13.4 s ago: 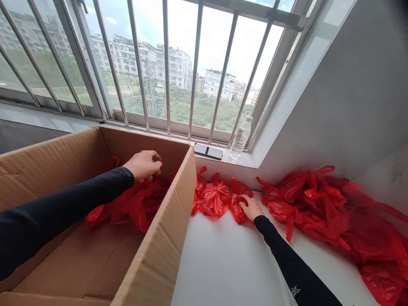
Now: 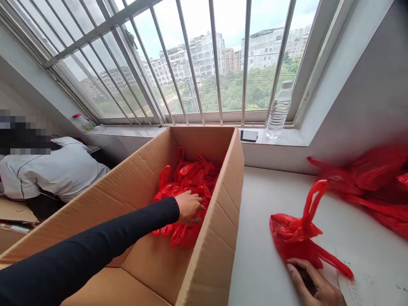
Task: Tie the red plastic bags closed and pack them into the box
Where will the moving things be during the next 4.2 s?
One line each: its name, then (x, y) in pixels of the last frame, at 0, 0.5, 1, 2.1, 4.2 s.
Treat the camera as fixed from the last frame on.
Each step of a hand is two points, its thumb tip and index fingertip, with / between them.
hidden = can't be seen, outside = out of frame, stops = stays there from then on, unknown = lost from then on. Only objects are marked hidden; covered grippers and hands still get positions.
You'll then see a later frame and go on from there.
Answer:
red plastic bag: (295, 238) (295, 238) (308, 256) (313, 271) outside

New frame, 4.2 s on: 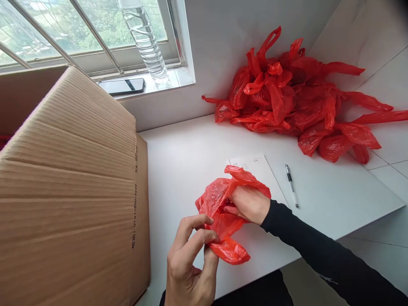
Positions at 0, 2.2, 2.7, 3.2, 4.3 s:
red plastic bag: (221, 211) hidden (215, 234) (223, 234) (218, 224)

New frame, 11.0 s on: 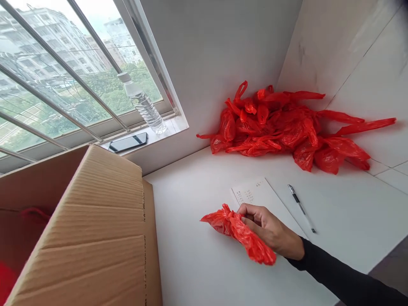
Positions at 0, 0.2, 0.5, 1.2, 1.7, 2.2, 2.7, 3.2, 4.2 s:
red plastic bag: (231, 227) (231, 263) (236, 270) (236, 273) (234, 274) (228, 271) (225, 267) (236, 259) (228, 278)
right hand: (237, 222)/(242, 228) (239, 256)/(243, 262) (244, 263)/(236, 253) (242, 244)/(246, 248) (240, 265)/(231, 247) (235, 263)/(230, 259) (251, 252)/(247, 242) (272, 230)/(273, 233) (246, 285)/(257, 299)

